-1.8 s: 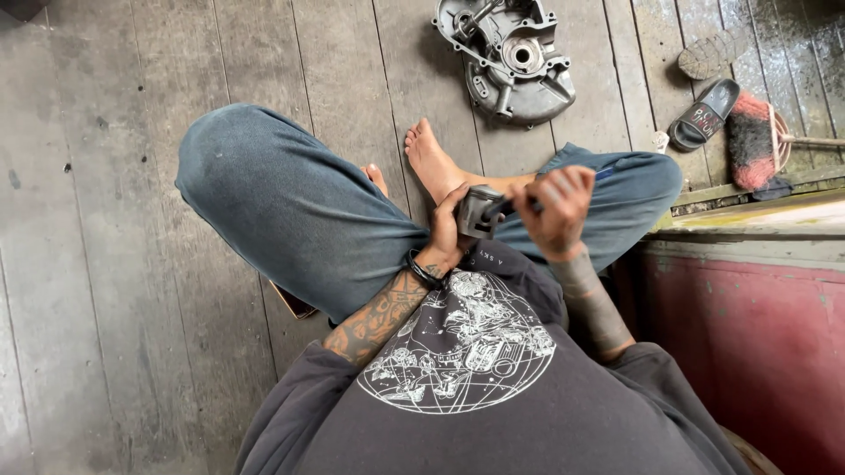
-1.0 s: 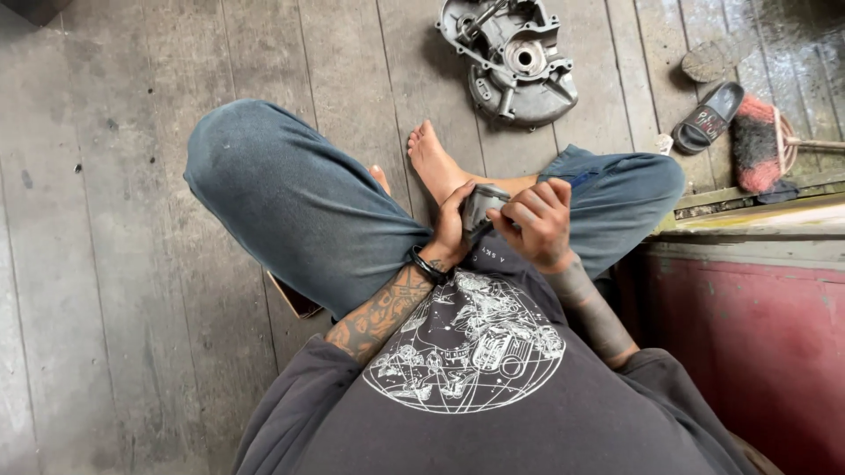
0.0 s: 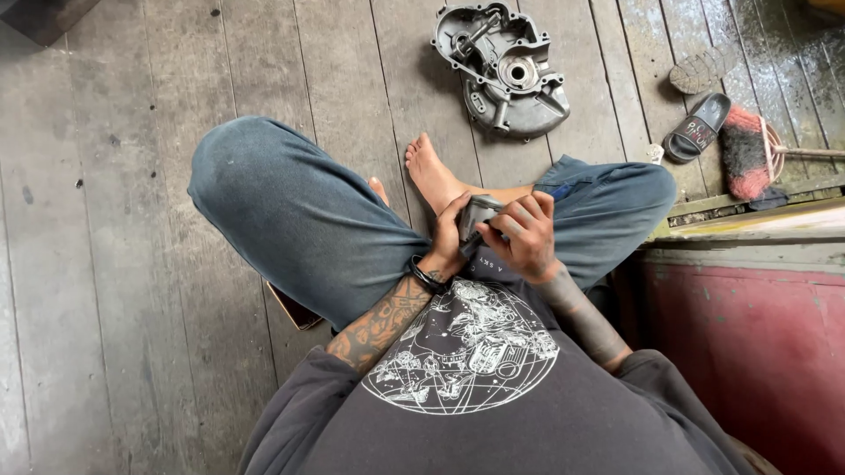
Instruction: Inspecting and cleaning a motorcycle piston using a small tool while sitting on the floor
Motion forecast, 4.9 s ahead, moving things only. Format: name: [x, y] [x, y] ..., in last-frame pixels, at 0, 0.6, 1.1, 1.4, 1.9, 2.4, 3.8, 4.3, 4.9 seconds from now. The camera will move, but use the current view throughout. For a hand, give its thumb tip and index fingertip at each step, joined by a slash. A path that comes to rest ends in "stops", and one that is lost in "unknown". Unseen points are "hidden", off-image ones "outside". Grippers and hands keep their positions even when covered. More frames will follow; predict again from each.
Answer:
grey metal piston: [478, 219] [478, 222] [479, 222] [485, 229] [487, 230] [485, 236] [489, 221] stops
small blue-handled brush: [544, 199] [532, 200] [532, 192] [533, 194] [523, 200] [519, 214] [528, 205] [534, 199] [536, 205]
left hand: [472, 189]/[481, 197] [469, 190]/[482, 199] [469, 194]/[485, 196] [479, 202]/[496, 195] [481, 205]/[499, 196] [472, 204]/[493, 202] [475, 211]/[487, 196] [473, 213]/[486, 191] [473, 214]/[490, 188]
right hand: [477, 221]/[496, 230] [506, 189]/[524, 202] [514, 170]/[529, 186] [509, 178]/[527, 194] [503, 184]/[514, 204] [503, 194]/[513, 210] [515, 182]/[527, 205] [514, 186]/[539, 198] [510, 191]/[538, 202]

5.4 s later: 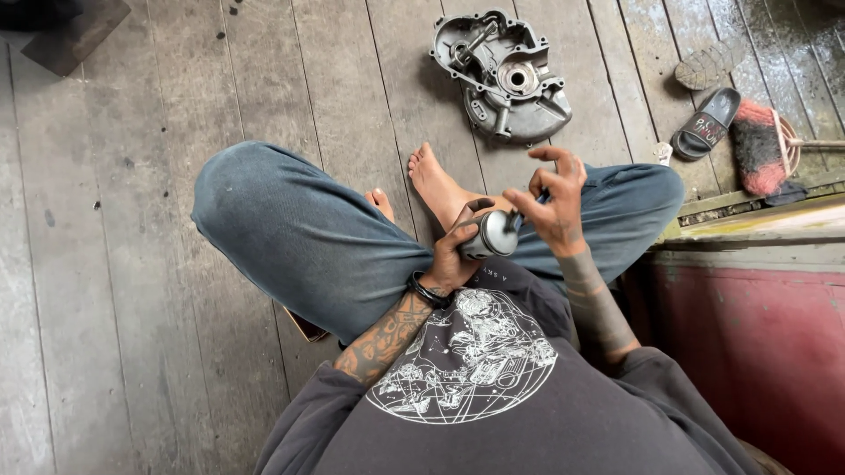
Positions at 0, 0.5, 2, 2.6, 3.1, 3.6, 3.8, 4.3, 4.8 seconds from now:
grey metal piston: [490, 235] [487, 240] [522, 124] [540, 118] [517, 130] [509, 133] [515, 126] [530, 119] [536, 110]
small blue-handled brush: [536, 205] [527, 212] [569, 81] [616, 64] [572, 89] [551, 99] [566, 84] [577, 79] [585, 79]
left hand: [474, 225]/[490, 201] [475, 229]/[490, 204] [505, 116]/[517, 102] [522, 99]/[533, 101] [498, 111]/[520, 119] [491, 115]/[501, 122] [498, 110]/[510, 113] [519, 100]/[517, 111] [527, 101]/[520, 98]
right hand: [503, 193]/[543, 199] [481, 219]/[528, 213] [543, 83]/[570, 84] [595, 50]/[612, 68] [551, 84]/[571, 91] [528, 95]/[552, 100] [538, 87]/[560, 94] [560, 66]/[578, 79] [571, 69]/[577, 83]

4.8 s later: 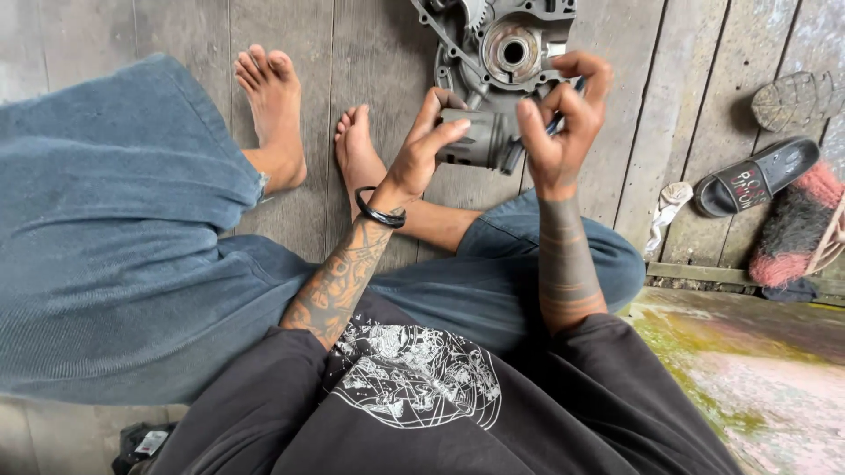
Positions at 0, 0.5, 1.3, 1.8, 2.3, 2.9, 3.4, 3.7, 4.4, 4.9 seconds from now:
grey metal piston: [473, 139] [473, 127] [471, 130] [472, 126] [470, 125] [471, 131] [470, 126] [474, 125] [469, 123] [463, 116]
small blue-handled brush: [551, 123] [568, 111] [547, 126] [554, 120] [554, 118] [555, 119] [551, 122] [557, 118] [552, 119] [550, 116]
left hand: [462, 123]/[459, 112] [463, 128]/[451, 113] [470, 148]/[477, 91] [475, 148]/[473, 86] [476, 150]/[471, 84] [465, 147]/[470, 89] [468, 145]/[466, 85] [473, 144]/[469, 85] [471, 139]/[464, 82] [464, 132]/[455, 75]
right hand: [530, 104]/[545, 121] [545, 79]/[570, 110] [511, 107]/[540, 133] [515, 104]/[545, 129] [518, 96]/[550, 123] [516, 99]/[548, 127] [510, 103]/[541, 128] [519, 96]/[545, 125] [516, 96]/[543, 127] [515, 90]/[544, 120]

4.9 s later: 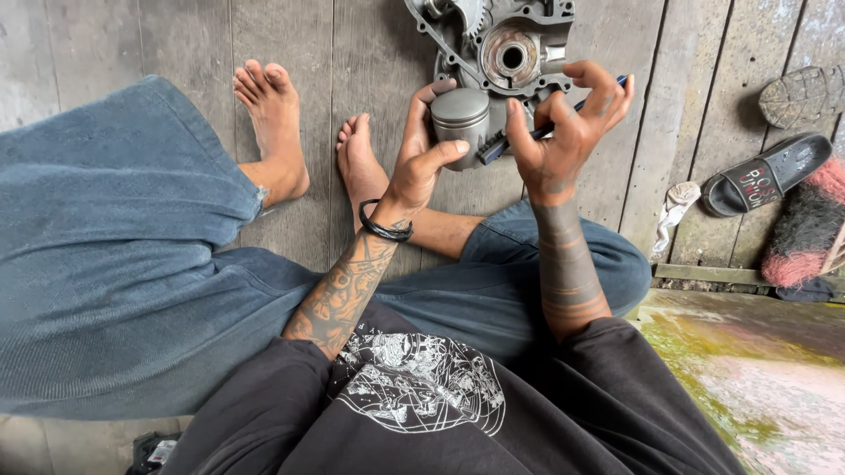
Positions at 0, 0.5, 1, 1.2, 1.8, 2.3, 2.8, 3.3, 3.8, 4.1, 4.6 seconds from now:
grey metal piston: [461, 127] [455, 123] [458, 129] [461, 130] [461, 131] [465, 134] [471, 137] stops
left hand: [462, 143]/[452, 87] [457, 140]/[443, 83] [454, 144]/[450, 89] [454, 142]/[455, 88] [452, 143]/[458, 88] [460, 148]/[464, 91] [465, 152]/[470, 92] stops
right hand: [512, 100]/[542, 129] [495, 114]/[530, 141] [515, 106]/[546, 133] [515, 98]/[543, 126] [498, 107]/[532, 134] [502, 111]/[534, 140] [524, 94]/[551, 128] [517, 106]/[543, 134] [512, 107]/[540, 137] [516, 104]/[545, 137] [537, 84]/[548, 122]

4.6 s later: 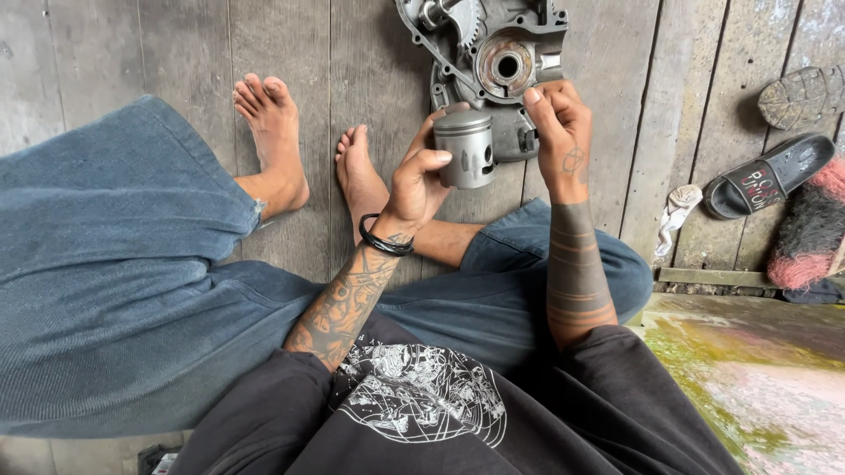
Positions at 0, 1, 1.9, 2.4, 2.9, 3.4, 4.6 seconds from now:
grey metal piston: [465, 149] [452, 158] [456, 170] stops
small blue-handled brush: [532, 132] [507, 146] [509, 146] [513, 145] [513, 146] [512, 147] [509, 155]
left hand: [445, 155]/[465, 108] [421, 130]/[472, 107] [423, 148]/[475, 106] [433, 158]/[475, 106] [446, 165]/[457, 97] [428, 154]/[466, 100] [441, 173]/[466, 120]
right hand: [530, 93]/[542, 129] [492, 106]/[501, 160] [499, 102]/[516, 148] [506, 103]/[520, 151] [507, 105]/[533, 148] [506, 105]/[534, 147] [499, 113]/[523, 156]

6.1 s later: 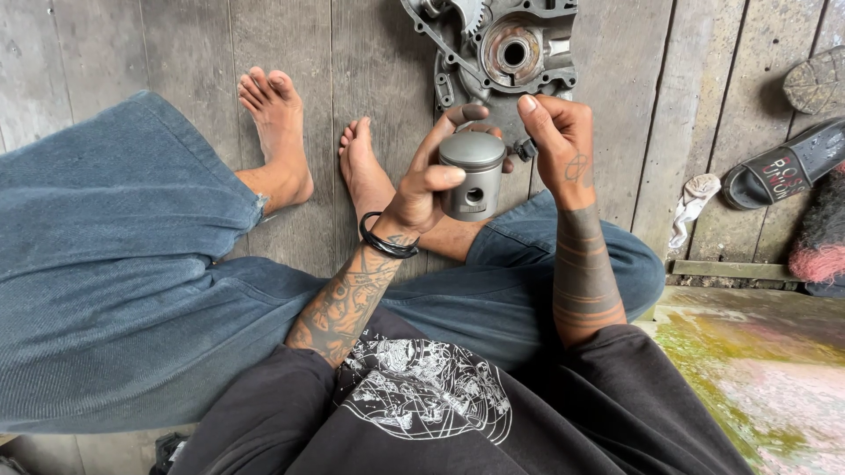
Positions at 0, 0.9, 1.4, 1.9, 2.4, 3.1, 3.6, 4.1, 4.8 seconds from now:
grey metal piston: [471, 174] [465, 151] [466, 148] [470, 159] [478, 169] [474, 182] [472, 189] [473, 172] [476, 152]
small blue-handled brush: [527, 148] [515, 159] [490, 174] [493, 189] [506, 193] [505, 198] [504, 198] [501, 195] [513, 176]
left hand: [458, 179]/[485, 112] [484, 168]/[464, 110] [454, 161]/[474, 109] [452, 173]/[476, 129] [466, 196]/[475, 158] [463, 229]/[472, 165] [465, 231]/[471, 167] [466, 203]/[469, 143] [499, 179]/[465, 109]
right hand: [522, 98]/[545, 144] [492, 172]/[490, 112] [446, 183]/[471, 120] [446, 192]/[480, 133] [452, 215]/[490, 137] [446, 232]/[490, 148] [448, 239]/[486, 151] [449, 220]/[483, 138] [516, 212]/[489, 109]

